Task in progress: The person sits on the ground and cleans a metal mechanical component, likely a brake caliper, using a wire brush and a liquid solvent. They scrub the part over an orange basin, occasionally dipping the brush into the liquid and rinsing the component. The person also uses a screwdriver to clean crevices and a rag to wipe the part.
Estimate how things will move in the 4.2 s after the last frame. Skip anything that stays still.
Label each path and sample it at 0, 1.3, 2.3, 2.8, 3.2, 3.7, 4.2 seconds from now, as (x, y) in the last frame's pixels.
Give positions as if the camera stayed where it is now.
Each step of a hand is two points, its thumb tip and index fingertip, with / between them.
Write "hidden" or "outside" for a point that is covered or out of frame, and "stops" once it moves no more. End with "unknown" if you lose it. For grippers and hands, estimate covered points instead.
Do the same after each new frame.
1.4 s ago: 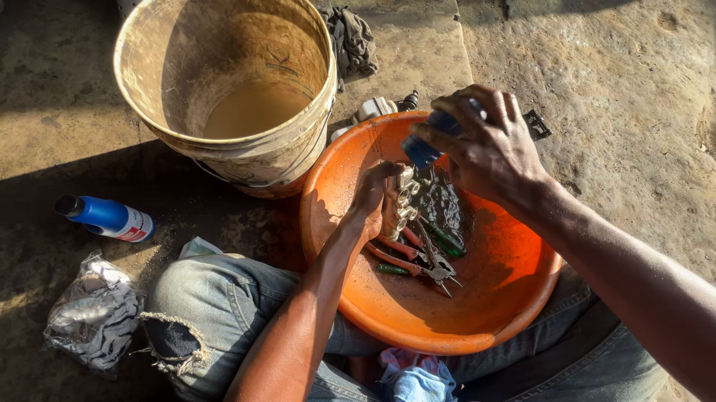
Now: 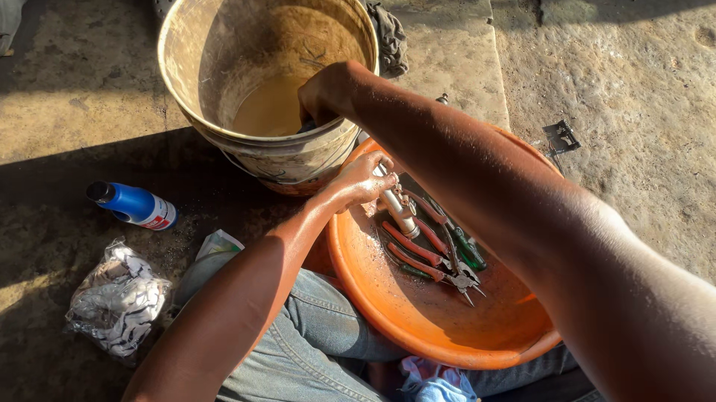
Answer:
small dark blue plastic bottle: hidden (292, 149) (510, 210) (518, 240) (516, 218) (525, 225) (519, 239)
metal brake master cylinder: (396, 202) (405, 203) (418, 204) (431, 210) (414, 196) (406, 193) (416, 204)
left hand: (396, 180)/(391, 170) (408, 182)/(408, 161) (422, 212)/(435, 180) (443, 232)/(455, 193) (426, 190)/(403, 149) (405, 166)/(405, 174) (407, 178)/(411, 187)
right hand: (322, 130)/(306, 122) (296, 138)/(294, 139) (500, 185)/(488, 171) (505, 209)/(514, 215) (504, 186)/(496, 183) (479, 201)/(481, 185) (467, 219)/(472, 195)

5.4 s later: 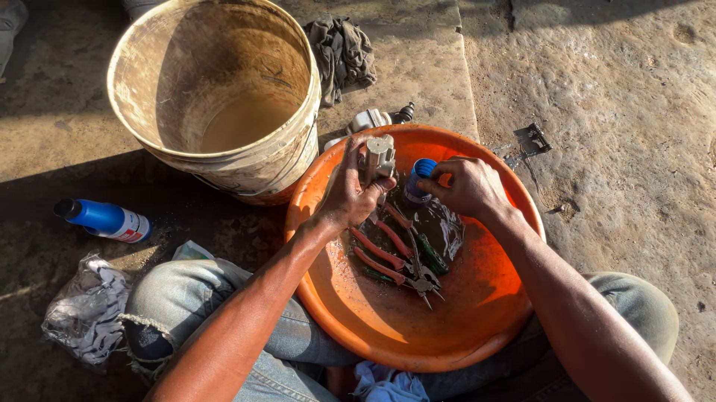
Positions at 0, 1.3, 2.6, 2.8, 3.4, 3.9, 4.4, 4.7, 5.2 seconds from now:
small dark blue plastic bottle: (420, 182) (505, 181) (546, 132) (556, 130) (562, 152) (508, 156) (440, 161) (454, 167) (403, 222)
metal brake master cylinder: (378, 160) (385, 176) (456, 115) (444, 112) stops
white plastic fluid reservoir: (366, 121) (366, 121) (366, 121) (371, 109) (388, 66) (379, 191) (381, 193) (370, 194) (372, 225)
left hand: (393, 181)/(376, 136) (371, 199)/(370, 172) (424, 117)/(435, 84) (389, 133)/(376, 111) (402, 76)/(389, 57) (350, 151)/(386, 170) (376, 161)/(394, 175) (358, 169)/(374, 171) (388, 189)/(387, 181)
right hand: (421, 187)/(434, 184) (427, 185)/(441, 182) (425, 191)/(440, 188) (428, 189)/(441, 185) (436, 203)/(453, 197) (419, 223)/(410, 188) (420, 196)/(417, 177) (445, 188)/(439, 178) (371, 202)/(373, 202)

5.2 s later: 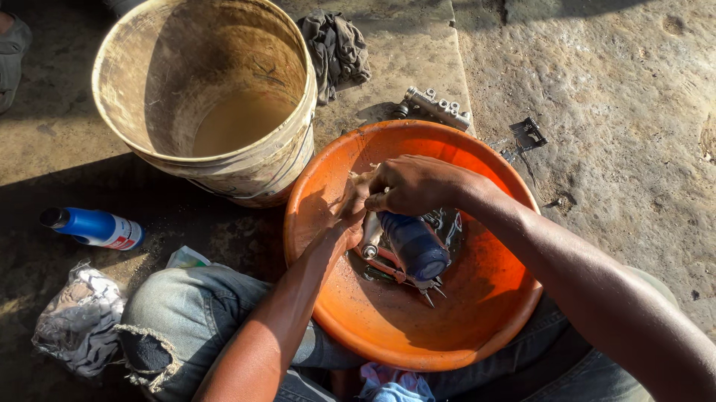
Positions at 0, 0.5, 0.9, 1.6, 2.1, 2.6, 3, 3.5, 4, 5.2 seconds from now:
small dark blue plastic bottle: (413, 242) (453, 261) (459, 263) stops
white plastic fluid reservoir: (369, 229) (369, 188) (366, 189) (371, 187) (370, 200) (377, 200) (371, 211) (365, 194) stops
left hand: (385, 192)/(384, 183) (389, 193)/(374, 170) (381, 193)/(367, 171) (364, 172)/(381, 183) (359, 170)/(379, 174) (385, 189)/(390, 192) (368, 176)/(388, 194) (350, 156)/(373, 173) (347, 155)/(373, 166) (354, 158)/(368, 175)
right hand: (369, 207)/(371, 206) (442, 232)/(457, 234) (417, 192)/(421, 190) (366, 260)/(360, 225) (393, 229)/(396, 191) (411, 191)/(409, 201) (389, 210)/(374, 191) (383, 245)/(399, 222) (449, 218)/(446, 202) (380, 281)/(366, 259)

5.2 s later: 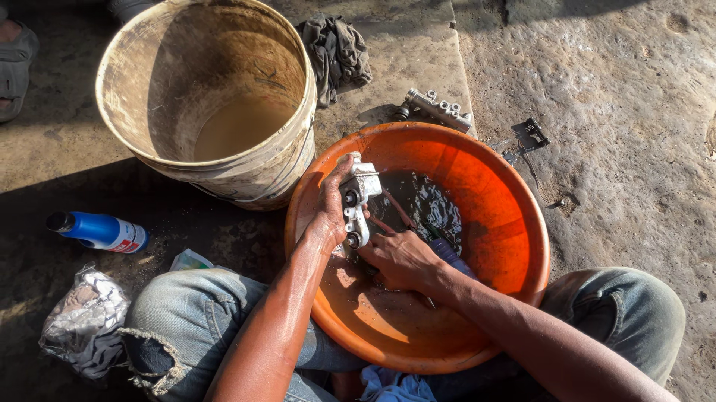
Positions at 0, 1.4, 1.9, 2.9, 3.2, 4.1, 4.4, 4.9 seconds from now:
white plastic fluid reservoir: (358, 198) (360, 192) (360, 191) (372, 195) (372, 198) (376, 202) stops
small green-handled screwdriver: (379, 278) (379, 278) (394, 236) (421, 156) (416, 157) (407, 170) (418, 160) (419, 158)
left hand: (347, 157)/(363, 174) (349, 159)/(364, 168) (346, 158)/(361, 167) (364, 178)/(371, 165) (367, 180)/(373, 165) (371, 183)/(376, 166) stops
right hand: (377, 279)/(363, 257) (396, 261)/(388, 250) (385, 230)/(385, 211) (426, 151)/(424, 146) (421, 156)/(418, 149) (412, 172)/(410, 168) (419, 166)/(417, 161) (420, 164)/(418, 161)

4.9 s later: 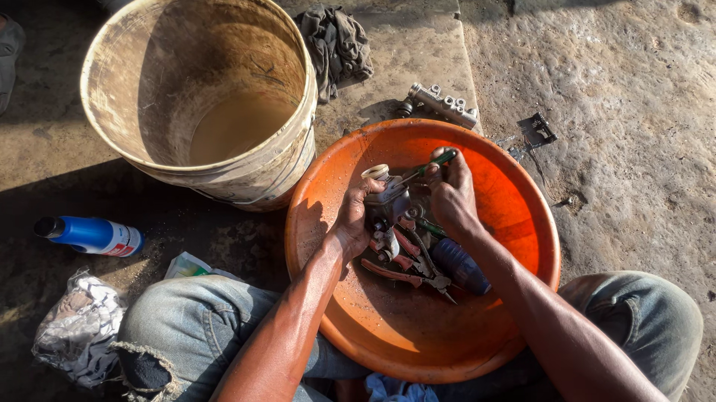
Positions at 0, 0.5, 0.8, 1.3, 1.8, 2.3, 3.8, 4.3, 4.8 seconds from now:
white plastic fluid reservoir: (385, 205) (382, 205) (376, 208) (385, 206) (388, 208) (382, 198) (374, 194) (367, 189) (379, 188)
left hand: (378, 186)/(384, 169) (376, 190)/(381, 177) (372, 190)/(377, 173) (384, 188)/(397, 185) (392, 190)/(405, 190) (379, 177)/(386, 173) (376, 180)/(376, 167) (366, 170)/(369, 163) (372, 183)/(382, 179)
right hand: (427, 167)/(425, 164) (426, 178)/(429, 163) (410, 175)/(415, 163) (425, 175)/(430, 161) (418, 170)/(429, 152) (422, 204)/(423, 210) (449, 225)/(455, 226) (415, 205)/(416, 219) (376, 200)/(401, 165)

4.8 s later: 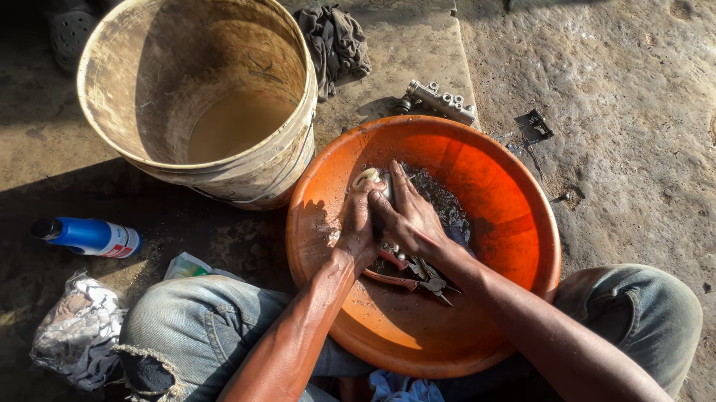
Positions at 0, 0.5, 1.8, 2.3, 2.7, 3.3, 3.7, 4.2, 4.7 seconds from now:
white plastic fluid reservoir: (375, 188) (366, 189) (379, 211) (382, 218) (380, 212) (376, 193) (379, 190) (359, 186) (368, 196)
left hand: (368, 182)/(377, 178) (359, 175)/(374, 179) (376, 168)/(385, 185) (387, 174)/(397, 191) (377, 176)/(387, 181) (398, 184)/(383, 172) (400, 180)/(373, 164) (377, 179)/(352, 157) (352, 160)/(380, 170)
right hand: (373, 199)/(396, 164) (347, 247)/(380, 189) (379, 228)/(366, 193) (396, 240)/(375, 206) (394, 229)/(384, 200) (397, 227)/(392, 199) (397, 205)/(400, 203) (422, 210)/(422, 210) (430, 215)/(425, 202)

